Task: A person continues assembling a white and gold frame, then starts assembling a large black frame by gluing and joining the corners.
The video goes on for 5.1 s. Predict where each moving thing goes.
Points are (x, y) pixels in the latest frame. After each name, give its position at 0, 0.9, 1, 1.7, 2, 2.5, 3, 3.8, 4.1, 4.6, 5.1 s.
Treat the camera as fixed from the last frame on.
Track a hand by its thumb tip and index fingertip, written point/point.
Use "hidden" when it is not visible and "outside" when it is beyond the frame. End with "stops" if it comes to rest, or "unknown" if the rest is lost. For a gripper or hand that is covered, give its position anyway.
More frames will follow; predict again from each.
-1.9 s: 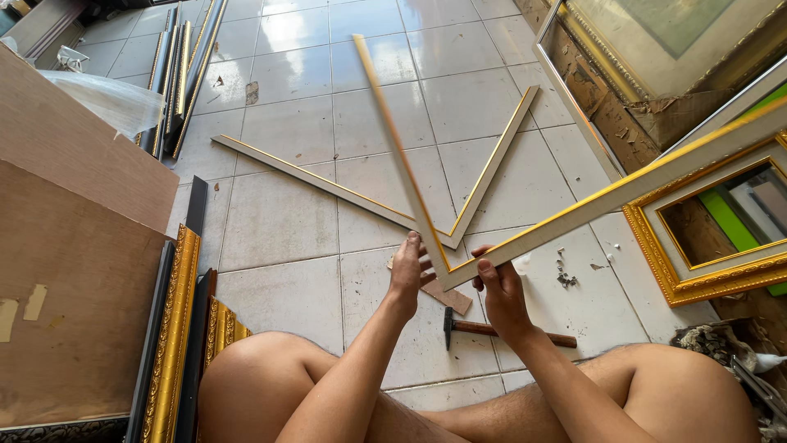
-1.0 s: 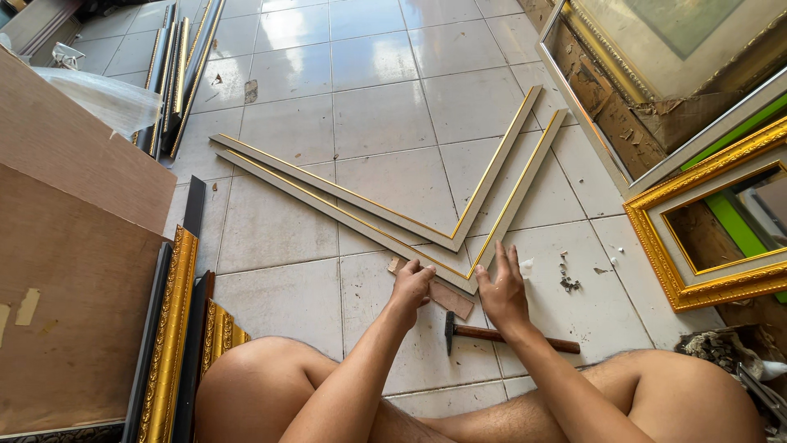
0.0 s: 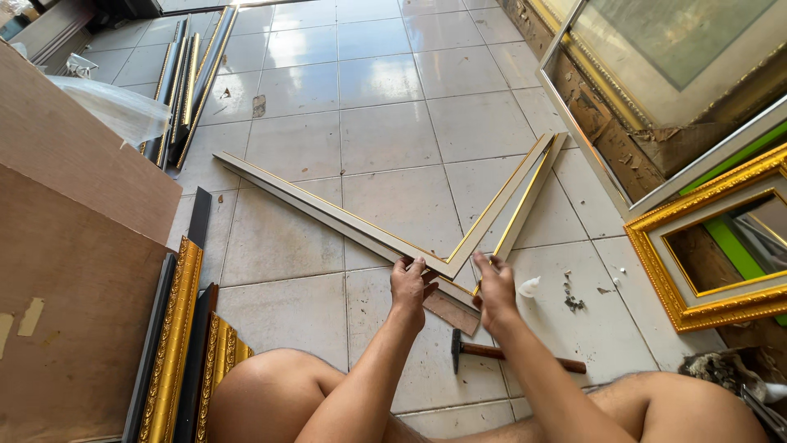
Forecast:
white and gold L-shaped frame half: (366, 230) (414, 176) (380, 198) (348, 275) (340, 279) (340, 278) (343, 279) (354, 282) (357, 283) (354, 282) (346, 279)
small white glue bottle: (528, 288) (528, 288) (528, 288) (512, 274) (486, 284) (485, 292) (485, 291) (504, 273) (531, 276) (528, 292) (528, 292)
left hand: (422, 258)/(419, 256) (465, 263)/(457, 242) (452, 257)/(444, 244) (415, 271)/(407, 266) (408, 276)/(400, 275) (409, 274)/(401, 273) (410, 275)/(401, 274) (408, 272)/(400, 274) (410, 271)/(403, 274) (408, 271)/(399, 274) (400, 267)/(395, 269)
right hand: (476, 250)/(493, 260) (455, 265)/(457, 265) (456, 275)/(455, 259) (504, 278)/(505, 278) (481, 289)/(480, 283) (475, 294)/(477, 288) (476, 294)/(476, 287) (490, 275)/(495, 269) (523, 280)/(527, 269) (539, 298)/(546, 271) (441, 335)/(451, 331)

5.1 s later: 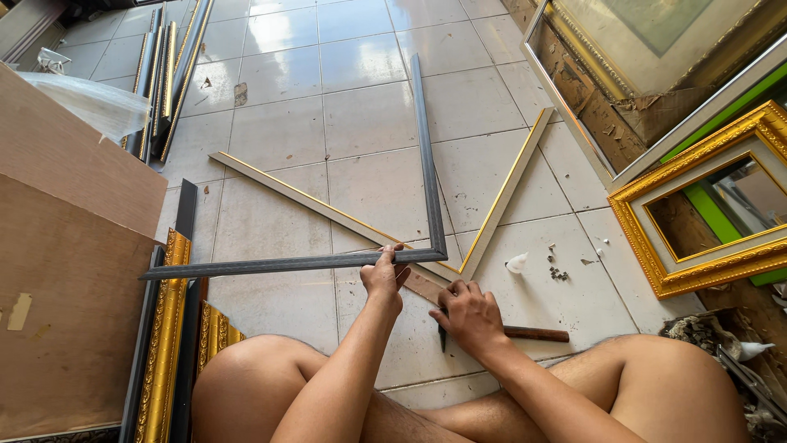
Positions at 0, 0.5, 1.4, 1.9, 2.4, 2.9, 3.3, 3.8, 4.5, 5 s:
white and gold L-shaped frame half: (373, 235) (373, 235) (373, 235) (373, 235) (373, 235) (373, 235) (373, 235) (373, 235) (373, 235) (333, 196)
white and gold L-shaped frame half: (338, 261) (338, 259) (342, 261) (341, 261) (342, 260) (337, 235) (417, 186) (432, 258) (301, 232) (273, 219)
flat brown wooden strip: (423, 285) (425, 275) (438, 246) (440, 242) (446, 236) (467, 256) (445, 299) (418, 161) stops
small hammer with wooden handle: (509, 332) (499, 346) (489, 351) stops
left hand: (392, 247)/(387, 250) (391, 245)/(385, 250) (401, 252)/(398, 254) (401, 254)/(396, 258) (401, 253)/(397, 255) (395, 238)/(386, 239) (391, 233)/(394, 217) (411, 262)/(417, 254) (340, 241)/(340, 218) (315, 205)/(298, 180)
right hand: (433, 311)/(443, 307) (429, 301)/(439, 299) (447, 251)/(448, 241) (450, 251)/(452, 237) (454, 251)/(458, 236) (474, 273)/(475, 264) (456, 275)/(461, 264) (474, 245)/(463, 251) (389, 250)/(393, 235) (389, 228)/(390, 218)

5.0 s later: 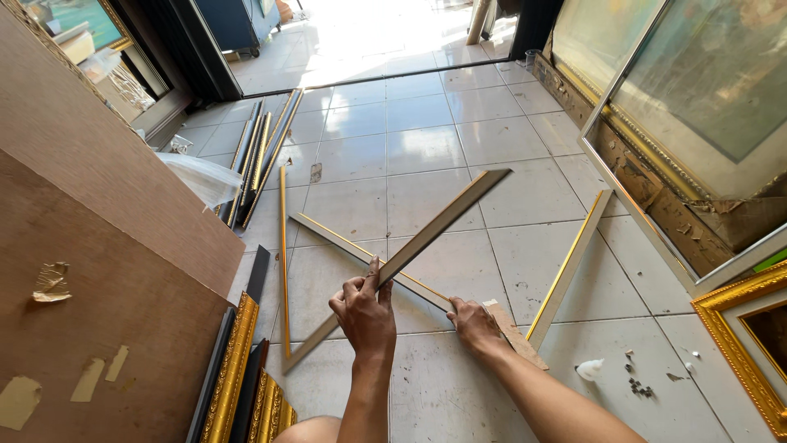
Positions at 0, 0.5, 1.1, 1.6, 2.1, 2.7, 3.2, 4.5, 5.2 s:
white and gold L-shaped frame half: (416, 287) (423, 205) (455, 168) (487, 233) (490, 268) (496, 247) (500, 209) (533, 210) (534, 210)
white and gold L-shaped frame half: (357, 302) (353, 307) (364, 306) (376, 338) (366, 350) (366, 350) (368, 358) (359, 306) (357, 306)
flat brown wooden strip: (514, 335) (514, 335) (514, 335) (514, 335) (514, 335) (514, 335) (514, 335) (514, 335) (452, 274)
left hand: (387, 286)/(374, 261) (385, 297)/(380, 278) (394, 298)/(397, 278) (408, 339)/(423, 327) (431, 299)/(447, 301) (474, 284)/(469, 276) (457, 360)/(481, 347) (482, 364)/(489, 333) (506, 374)/(501, 337)
right hand: (450, 310)/(450, 300) (449, 274)/(456, 262) (513, 214)/(510, 202) (542, 227)/(521, 216) (522, 246)/(504, 243) (505, 279)/(504, 255) (511, 294)/(531, 278) (490, 290)/(501, 281) (432, 296)/(455, 284)

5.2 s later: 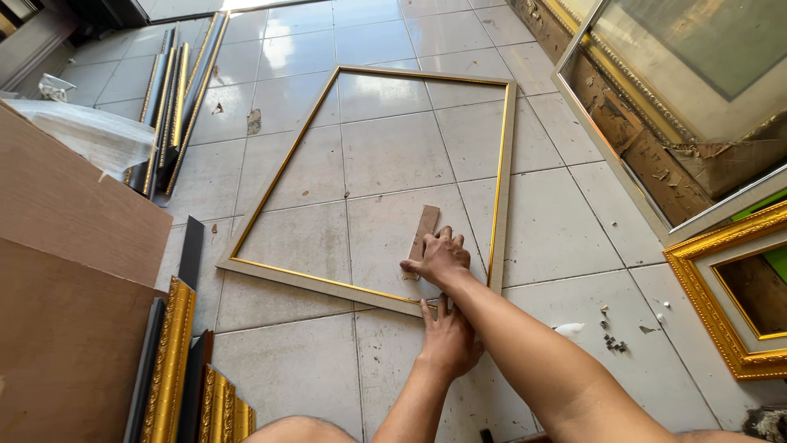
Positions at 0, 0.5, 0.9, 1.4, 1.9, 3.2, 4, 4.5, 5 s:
white and gold L-shaped frame half: (505, 158) (505, 158) (505, 158) (505, 158) (516, 172) (523, 175) (527, 183) stops
small white glue bottle: (567, 331) (567, 331) (567, 331) (567, 331) (567, 331) (567, 331) (558, 331) (528, 356) (528, 355)
flat brown wooden strip: (423, 240) (401, 277) (467, 396) stops
left hand: (483, 343)/(477, 304) (455, 294)/(449, 295) (477, 340)/(479, 308) (475, 329)/(473, 316) (482, 337)/(478, 323) (485, 340)/(504, 329) stops
right hand: (402, 264)/(426, 248) (451, 330)/(450, 330) (517, 354)/(511, 345) (510, 314)/(512, 341) (506, 319)/(511, 343) (511, 338)/(510, 352) (546, 332)/(544, 330) (522, 360)/(529, 365) (522, 358)/(526, 362)

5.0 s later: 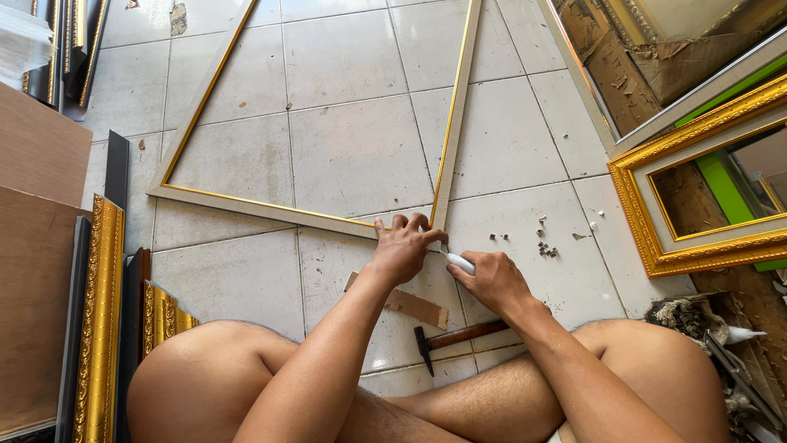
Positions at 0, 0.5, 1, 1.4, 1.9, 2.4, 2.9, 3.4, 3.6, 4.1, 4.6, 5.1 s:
small white glue bottle: (461, 263) (462, 263) (463, 263) (482, 237) (477, 244) (477, 244) (477, 244) (477, 244) (477, 244) (480, 229) (465, 245) (467, 246)
left hand: (423, 251)/(441, 241) (424, 251)/(440, 241) (423, 251)/(441, 241) (423, 251)/(441, 242) (424, 251)/(441, 242) (424, 251)/(439, 242) (425, 252)/(439, 242) (432, 253)/(442, 252) (440, 250)/(445, 253) (416, 232)/(414, 222) (428, 259)/(426, 238) (425, 255)/(429, 239)
right hand: (454, 266)/(460, 270) (455, 266)/(459, 269) (455, 264)/(459, 267) (472, 243)/(472, 229) (470, 265)/(475, 252) (447, 275)/(439, 247) (447, 269)/(443, 259) (513, 229)/(511, 232) (501, 262)/(510, 222) (474, 233)/(476, 229) (461, 249)/(462, 246) (460, 249)/(462, 245)

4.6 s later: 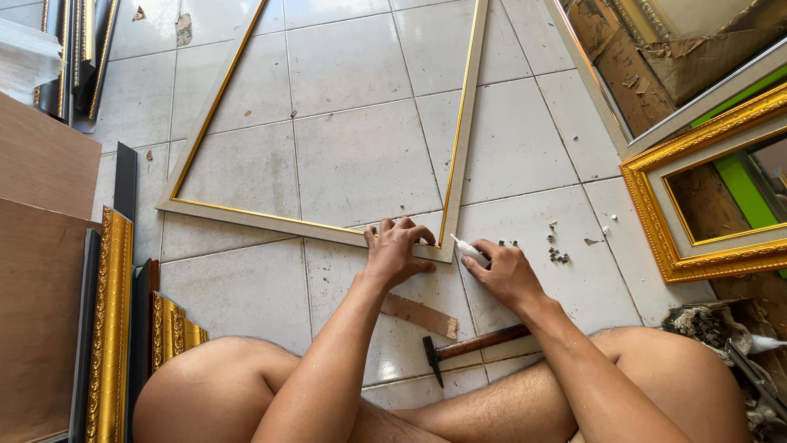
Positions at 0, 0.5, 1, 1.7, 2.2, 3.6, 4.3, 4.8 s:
small white glue bottle: (472, 253) (473, 255) (471, 255) (467, 261) (468, 261) (485, 243) (498, 227) (498, 232)
left hand: (435, 268)/(432, 246) (432, 264)/(435, 247) (431, 263)/(431, 246) (429, 262)/(434, 246) (429, 261)/(433, 245) (429, 262)/(431, 245) (444, 287)/(444, 249) (458, 292)/(449, 250)
right hand: (467, 257)/(468, 254) (467, 257)/(469, 253) (465, 260)/(467, 256) (462, 265)/(464, 262) (461, 265)/(463, 261) (478, 245)/(481, 243) (492, 232)/(497, 220) (491, 237)/(495, 224)

